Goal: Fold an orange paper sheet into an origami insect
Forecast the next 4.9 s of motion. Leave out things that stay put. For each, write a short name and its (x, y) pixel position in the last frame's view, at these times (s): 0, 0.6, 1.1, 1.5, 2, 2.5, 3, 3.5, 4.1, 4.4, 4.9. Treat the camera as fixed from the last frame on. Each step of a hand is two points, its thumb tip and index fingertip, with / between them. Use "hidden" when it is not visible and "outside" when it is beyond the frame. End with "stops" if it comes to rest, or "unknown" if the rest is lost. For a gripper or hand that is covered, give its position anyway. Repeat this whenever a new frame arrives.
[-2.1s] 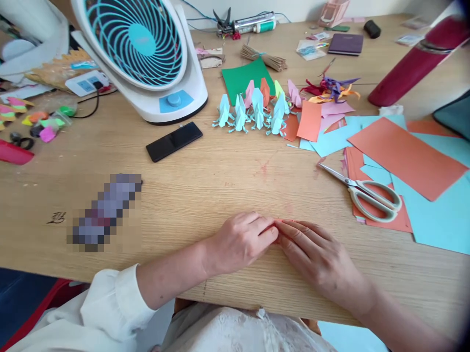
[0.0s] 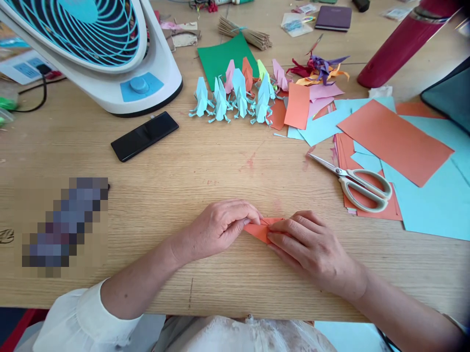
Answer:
left hand: (249, 219)/(261, 228) (266, 236)/(263, 238) (236, 198)/(242, 201) (247, 233)/(250, 236) (260, 237)/(258, 239) (258, 235)/(256, 238) (252, 232)/(253, 232) (248, 228)/(246, 230) (241, 224)/(240, 228) (240, 225)/(239, 227) (238, 220)/(237, 225)
right hand: (279, 240)/(271, 244) (281, 241)/(273, 243) (281, 239)/(272, 242) (279, 240)/(270, 241) (279, 242)/(269, 241) (275, 238)/(269, 240) (272, 235)/(268, 239) (272, 233)/(269, 239) (273, 229)/(270, 234) (272, 230)/(269, 235) (274, 226)/(274, 235)

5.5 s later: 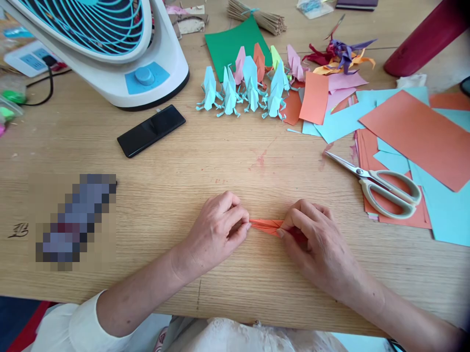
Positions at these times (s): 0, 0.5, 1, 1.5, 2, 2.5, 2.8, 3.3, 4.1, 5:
left hand: (245, 221)/(246, 226) (235, 216)/(236, 221) (248, 251)/(266, 237) (227, 243)/(247, 226) (224, 243)/(244, 226) (238, 229)/(245, 220) (255, 222)/(254, 223) (250, 223)/(250, 227) (247, 220)/(249, 222) (255, 280)/(268, 231)
right hand: (287, 228)/(289, 240) (288, 228)/(289, 239) (287, 228)/(289, 238) (289, 228)/(289, 239) (289, 228)/(289, 239) (287, 229)/(277, 238) (288, 228)/(275, 237) (287, 230)/(267, 232) (288, 236)/(261, 230) (290, 230)/(284, 233)

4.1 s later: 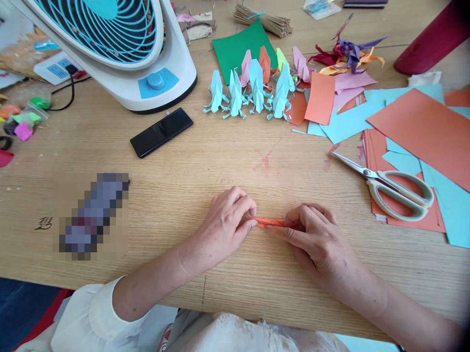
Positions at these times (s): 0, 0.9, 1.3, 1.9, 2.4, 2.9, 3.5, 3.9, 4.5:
left hand: (252, 219)/(253, 221) (258, 278)/(272, 230) (260, 282)/(273, 231) (263, 281)/(273, 230) (262, 287)/(273, 232) (262, 291)/(273, 234) (264, 291)/(274, 234) stops
right hand: (292, 235)/(265, 229) (294, 230)/(287, 232) (292, 235)/(288, 243) (291, 231)/(292, 240) (290, 229)/(295, 242) (289, 233)/(290, 241) (291, 230)/(294, 239) (290, 230)/(284, 237) (288, 255)/(276, 246)

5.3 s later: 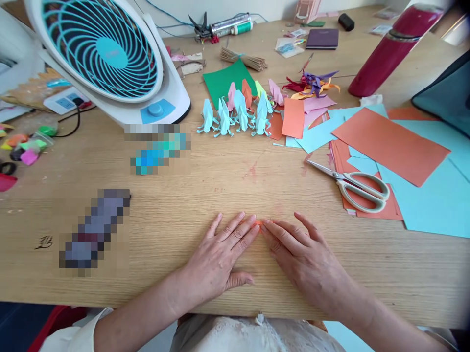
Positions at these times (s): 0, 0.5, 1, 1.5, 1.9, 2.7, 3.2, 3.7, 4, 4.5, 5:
folded orange origami paper: (259, 224) (260, 224) (279, 232) (278, 229) (277, 229) (277, 229) (278, 229) (279, 231) (277, 229) (281, 230) (274, 231)
left hand: (258, 282)/(259, 228) (257, 280)/(257, 225) (277, 304)/(272, 230) (281, 302)/(273, 229) (281, 295)/(272, 229) (281, 294)/(272, 229) (283, 294)/(272, 229) (281, 297)/(274, 230) (281, 294)/(274, 227) (280, 290)/(273, 227) (266, 232)/(266, 229)
right hand: (277, 252)/(261, 235) (270, 254)/(260, 235) (291, 246)/(274, 223) (302, 260)/(280, 245) (300, 263)/(280, 242) (303, 268)/(283, 246) (302, 269)/(284, 246) (297, 246)/(282, 228) (291, 246)/(273, 230) (291, 234)/(283, 225) (279, 230)/(277, 229)

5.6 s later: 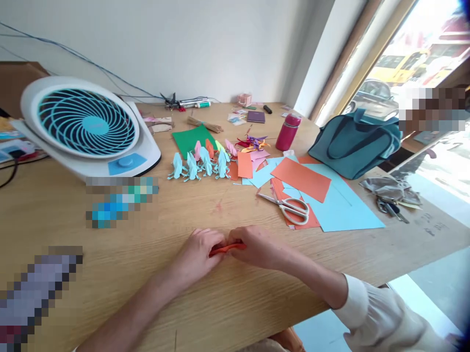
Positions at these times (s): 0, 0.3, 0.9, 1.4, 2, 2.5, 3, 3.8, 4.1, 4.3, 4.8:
folded orange origami paper: (228, 247) (215, 240) (219, 244) (218, 244) (220, 238) (222, 240) (224, 237) (227, 232) (228, 232) (228, 232) (228, 236)
left hand: (223, 251)/(222, 256) (211, 243)/(209, 251) (212, 247)/(205, 257) (212, 248)/(206, 258) (218, 245)/(214, 250) (215, 246)/(214, 250) (218, 242)/(213, 253) (211, 240)/(208, 241) (209, 242)/(207, 244) (209, 242)/(208, 244) (212, 239)/(208, 246)
right hand: (233, 250)/(233, 252) (223, 244)/(221, 245) (227, 248)/(221, 250) (225, 249)/(223, 252) (228, 239)/(236, 245) (227, 242)/(235, 247) (233, 237)/(241, 242) stops

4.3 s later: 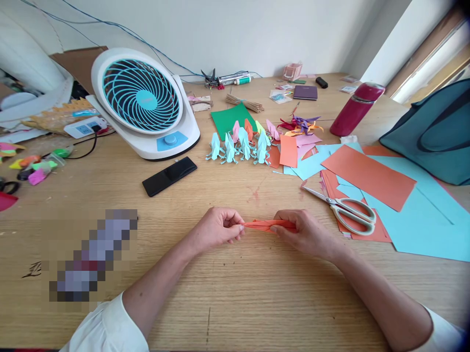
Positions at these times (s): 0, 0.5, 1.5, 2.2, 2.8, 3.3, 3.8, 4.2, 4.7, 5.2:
folded orange origami paper: (266, 224) (265, 228) (268, 240) (269, 244) (272, 257) (275, 256) (272, 253) (274, 252) (276, 255) (276, 257)
left hand: (244, 230)/(243, 231) (248, 228)/(243, 234) (263, 239)/(258, 243) (257, 245)/(254, 247) (260, 256)/(260, 256) (263, 253)/(273, 251) (260, 258)/(266, 261) (264, 256)/(267, 261) (267, 259)/(266, 263) (271, 261)/(265, 265)
right hand: (276, 229)/(283, 236) (275, 231)/(283, 239) (268, 235)/(272, 244) (279, 235)/(277, 231) (281, 264)/(276, 266) (289, 264)/(281, 263) (298, 268)/(293, 276) (295, 262)/(295, 273) (302, 273)/(297, 275) (297, 267)/(293, 270)

